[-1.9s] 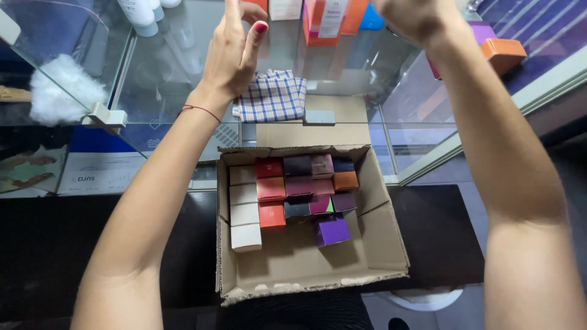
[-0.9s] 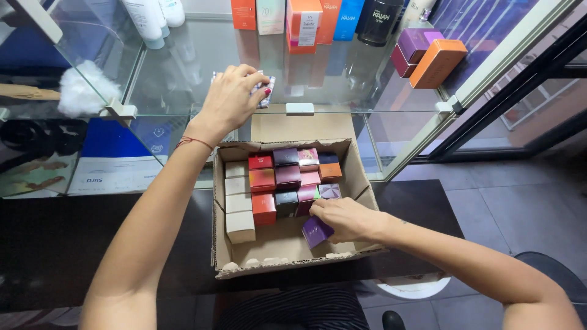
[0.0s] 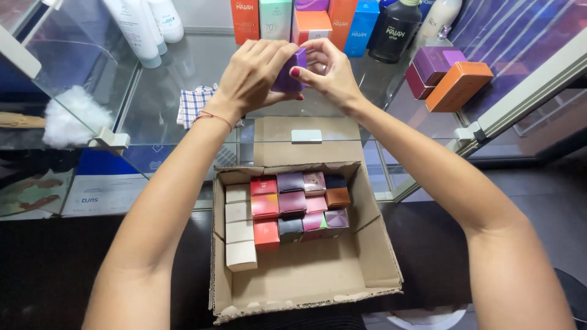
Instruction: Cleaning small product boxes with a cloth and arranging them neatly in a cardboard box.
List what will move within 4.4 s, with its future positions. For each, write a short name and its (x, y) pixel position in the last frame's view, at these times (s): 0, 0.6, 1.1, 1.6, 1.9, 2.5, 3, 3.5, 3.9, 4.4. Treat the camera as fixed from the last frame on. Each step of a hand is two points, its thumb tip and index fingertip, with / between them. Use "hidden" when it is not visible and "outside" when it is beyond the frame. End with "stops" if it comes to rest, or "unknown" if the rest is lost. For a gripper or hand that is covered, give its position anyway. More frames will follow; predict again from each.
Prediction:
bright purple product box: (290, 73) (285, 69) (283, 62) (285, 63) (283, 66) (281, 75) (229, 44) (218, 44) (208, 45) (208, 45)
blue and white checkered cloth: (197, 105) (197, 105) (197, 105) (197, 105) (197, 105) (197, 105) (197, 105) (197, 105) (197, 105) (300, 94)
white bottle with purple label: hidden hidden hidden hidden hidden (297, 66) (309, 63) (289, 81) (297, 74) (297, 74)
left hand: (308, 96)/(295, 50) (303, 81)/(292, 47) (296, 78)/(284, 39) (295, 76)/(288, 53) (301, 71)/(293, 42) (298, 74)/(298, 45) (238, 35)/(217, 21) unknown
right hand: (292, 71)/(300, 51) (291, 71)/(293, 40) (311, 55)/(301, 29) (320, 64)/(297, 58) (297, 62)/(305, 70) (290, 76)/(303, 50) (322, 60)/(328, 41) (295, 72)/(296, 58) (308, 72)/(302, 48) (282, 126)/(280, 61)

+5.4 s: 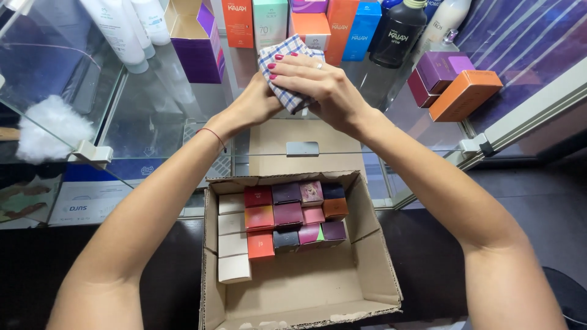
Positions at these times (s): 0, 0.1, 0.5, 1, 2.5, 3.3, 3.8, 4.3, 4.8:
bright purple product box: (198, 50) (198, 50) (198, 50) (198, 50) (198, 50) (198, 50) (212, 60) (208, 61) (213, 76)
blue and white checkered cloth: (290, 73) (288, 71) (273, 76) (289, 48) (288, 51) (309, 95) (244, 75) (234, 65) (247, 81)
white bottle with purple label: (266, 53) (264, 50) (258, 40) (270, 60) (274, 60) (291, 71) (164, 11) (169, 13) (197, 31)
left hand: (292, 93)/(302, 66) (291, 87)/(288, 58) (247, 37)/(281, 46) (264, 39)/(286, 40) (287, 76)/(296, 59) (297, 76)/(285, 44) (193, 14)/outside (206, 21)/outside (230, 46)/(177, 19)
right hand: (289, 89)/(274, 78) (291, 88)/(276, 77) (288, 94)/(261, 88) (311, 65)/(282, 44) (294, 82)/(288, 37) (309, 54)/(302, 76) (220, 64)/(233, 62) (219, 57)/(238, 59) (235, 73)/(239, 75)

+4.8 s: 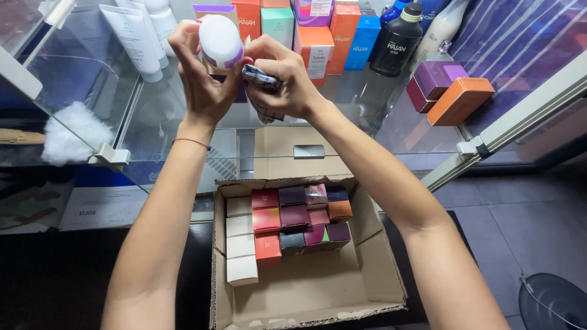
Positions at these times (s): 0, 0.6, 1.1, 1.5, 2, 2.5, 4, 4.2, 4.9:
bright purple product box: (231, 82) (234, 80) (242, 81) (253, 80) (251, 83) (256, 80) (260, 76) (260, 92) (262, 90)
blue and white checkered cloth: (263, 87) (269, 82) (271, 76) (303, 45) (281, 73) (288, 50) (259, 33) (248, 61) (268, 60)
left hand: (246, 56)/(200, 32) (243, 64)/(239, 59) (249, 58)/(236, 62) (266, 72)/(256, 64) (259, 59)/(232, 33) (253, 57)/(250, 54) (280, 87)/(238, 32) (276, 96)/(242, 36) (261, 68)/(263, 56)
right hand: (250, 81)/(253, 82) (255, 71)/(262, 72) (256, 66)/(259, 71) (300, 33)/(299, 15) (251, 59)/(249, 49) (303, 46)/(309, 11) (263, 41)/(272, 43) (240, 79)/(242, 50) (278, 76)/(259, 60)

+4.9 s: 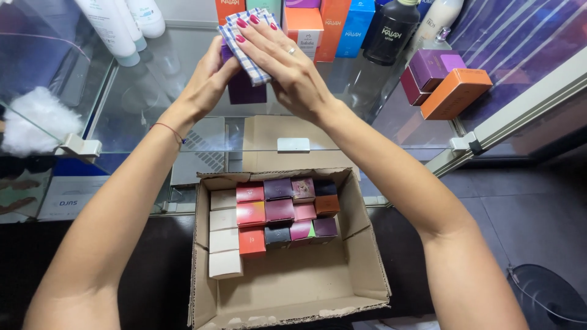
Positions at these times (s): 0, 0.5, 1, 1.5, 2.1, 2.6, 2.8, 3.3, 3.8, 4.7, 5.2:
bright purple product box: (244, 78) (219, 55) (220, 41) (230, 56) (216, 45) (251, 60) (252, 58) (259, 63) (271, 64) (257, 52) (275, 61)
blue and white checkered cloth: (249, 44) (235, 67) (220, 74) (243, 35) (256, 68) (274, 53) (277, 45) (290, 26) (248, 39) (328, 109) (328, 109)
left hand: (242, 53)/(247, 40) (194, 19)/(247, 38) (182, 19)/(253, 39) (238, 57)/(242, 39) (218, 46)/(201, 27) (243, 63)/(254, 39) (246, 63)/(250, 41) (254, 71)/(258, 54) (284, 99)/(256, 43) (250, 58)/(262, 53) (279, 63)/(277, 42)
right hand: (262, 62)/(240, 44) (241, 97)/(215, 84) (239, 101)/(213, 83) (252, 65)/(246, 22) (258, 61)/(240, 67) (278, 32)/(248, 43) (281, 32)/(255, 41) (306, 13)/(286, 14) (288, 26)/(255, 47) (323, 95)/(341, 43) (288, 88)/(301, 28)

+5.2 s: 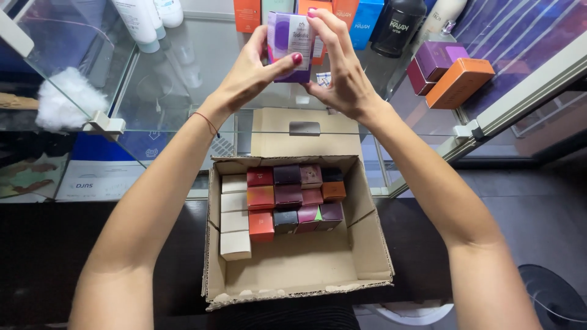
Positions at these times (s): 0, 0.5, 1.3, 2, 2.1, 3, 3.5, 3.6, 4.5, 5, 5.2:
bright purple product box: (289, 48) (301, 28) outside outside outside (318, 2) (318, 3) stops
right hand: (299, 75)/(314, 16) (315, 54)/(340, 2) (317, 44)/outside (320, 46)/outside (321, 45)/outside (331, 27)/outside (330, 31)/outside (328, 33)/(336, 0) (341, 26)/(343, 5) (341, 56)/(331, 55) (339, 89)/(329, 87)

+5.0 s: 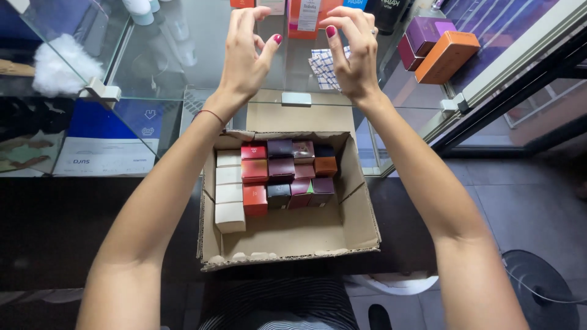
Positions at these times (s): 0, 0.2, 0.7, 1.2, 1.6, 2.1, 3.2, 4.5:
tall maroon product box: (281, 168) (281, 168) (281, 168) (278, 167) (280, 172) (294, 119) (264, 27) (263, 21)
left hand: (275, 36)/(271, 15) (269, 51)/(269, 40) (260, 53)/(269, 53) (262, 51)/(269, 53) (263, 49)/(269, 54) (242, 25)/(263, 35) (283, 47)/(281, 1) (276, 39)/(287, 6)
right hand: (331, 27)/(322, 28) (329, 59)/(320, 58) (304, 167)/(297, 158) (282, 176)/(284, 162) (282, 183)/(288, 164) (321, 126)/(317, 88) (283, 30)/(289, 11) (297, 28)/(291, 31)

